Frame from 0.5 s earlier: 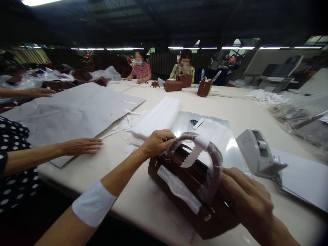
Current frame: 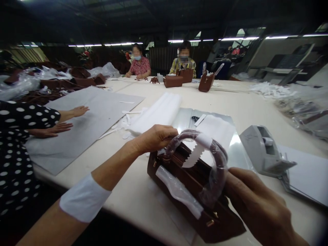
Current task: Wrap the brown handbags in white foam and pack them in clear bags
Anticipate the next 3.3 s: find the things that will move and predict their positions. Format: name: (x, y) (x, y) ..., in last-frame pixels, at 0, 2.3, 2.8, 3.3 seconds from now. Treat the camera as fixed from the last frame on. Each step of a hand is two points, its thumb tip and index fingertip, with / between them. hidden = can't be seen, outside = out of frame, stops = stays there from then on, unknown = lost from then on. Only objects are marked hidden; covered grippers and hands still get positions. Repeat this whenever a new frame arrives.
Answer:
brown handbag: (192, 191) (199, 173) (202, 172) (197, 176)
white paper strip: (204, 156) (209, 146) (211, 145) (203, 147)
right hand: (229, 188)/(217, 173) (221, 159)/(217, 161) (225, 161)/(223, 165) (223, 164)/(219, 168)

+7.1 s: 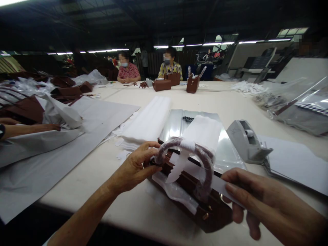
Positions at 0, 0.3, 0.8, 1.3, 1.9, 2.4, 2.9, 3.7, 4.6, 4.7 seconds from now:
brown handbag: (190, 191) (188, 196) (191, 196) (187, 192) (183, 192) (185, 190) (187, 180) (186, 184) (177, 160) (177, 160)
white foam sheet: (204, 133) (204, 133) (204, 133) (204, 133) (204, 133) (204, 133) (204, 133) (204, 133) (197, 132) (195, 123)
white paper strip: (200, 176) (184, 173) (185, 178) (191, 183) (186, 182) (189, 180) (190, 181) (201, 186) stops
left hand: (160, 166)/(167, 161) (161, 168)/(165, 161) (163, 169)/(169, 160) (164, 167)/(169, 157) (164, 169)/(169, 158) (164, 165)/(170, 155) (165, 165)/(169, 156) (162, 200)/(163, 192) unknown
right hand: (222, 184)/(219, 195) (214, 188)/(200, 182) (212, 188)/(200, 184) (236, 218)/(218, 191) (215, 205)/(204, 196) (216, 199)/(205, 196) (207, 190)/(213, 168) (209, 194)/(212, 168) (207, 110)/(202, 110) (205, 106)/(197, 106)

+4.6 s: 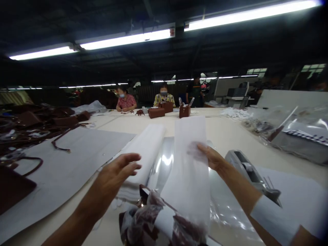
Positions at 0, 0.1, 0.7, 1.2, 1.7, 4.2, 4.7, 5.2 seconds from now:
brown handbag: (161, 227) (161, 227) (161, 227) outside outside hidden outside outside
white foam sheet: (190, 171) (185, 163) (178, 161) (194, 193) (180, 182) hidden (173, 179) (189, 190)
right hand: (196, 145)/(193, 145) (192, 143)/(186, 142) (179, 155)/(178, 142) (202, 187)/(198, 189) (191, 195)/(183, 202) unknown

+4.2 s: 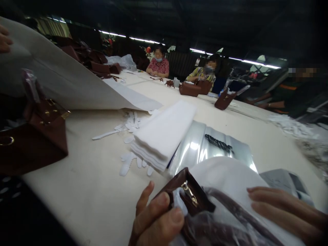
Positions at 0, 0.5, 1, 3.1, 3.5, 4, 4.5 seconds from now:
white foam sheet: hidden (245, 186) (287, 225) (175, 225) outside outside outside

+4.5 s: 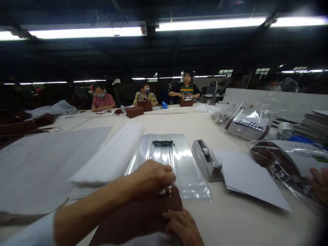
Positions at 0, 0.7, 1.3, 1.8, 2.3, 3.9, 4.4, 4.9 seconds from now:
brown handbag: (142, 230) (142, 239) (143, 225) hidden hidden (137, 235) (125, 229) (137, 231)
white foam sheet: (154, 239) (142, 227) (141, 221) hidden hidden (135, 224) (119, 225) (133, 223)
piece of clear tape: hidden hidden hidden (212, 156) (218, 171) hidden hidden hidden
left hand: (171, 178)/(168, 183) outside/(172, 245) outside unknown

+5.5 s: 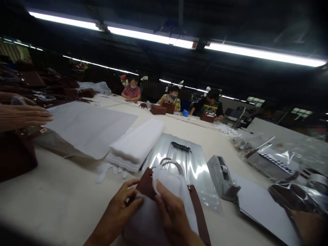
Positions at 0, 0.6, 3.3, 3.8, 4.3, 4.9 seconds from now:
white foam sheet: (164, 205) (166, 203) hidden hidden (167, 202) (165, 197)
piece of clear tape: hidden hidden (233, 174) (234, 181) (234, 191) (138, 206)
right hand: (160, 197)/(156, 182) (151, 214)/(141, 204) (235, 168)/(234, 171) unknown

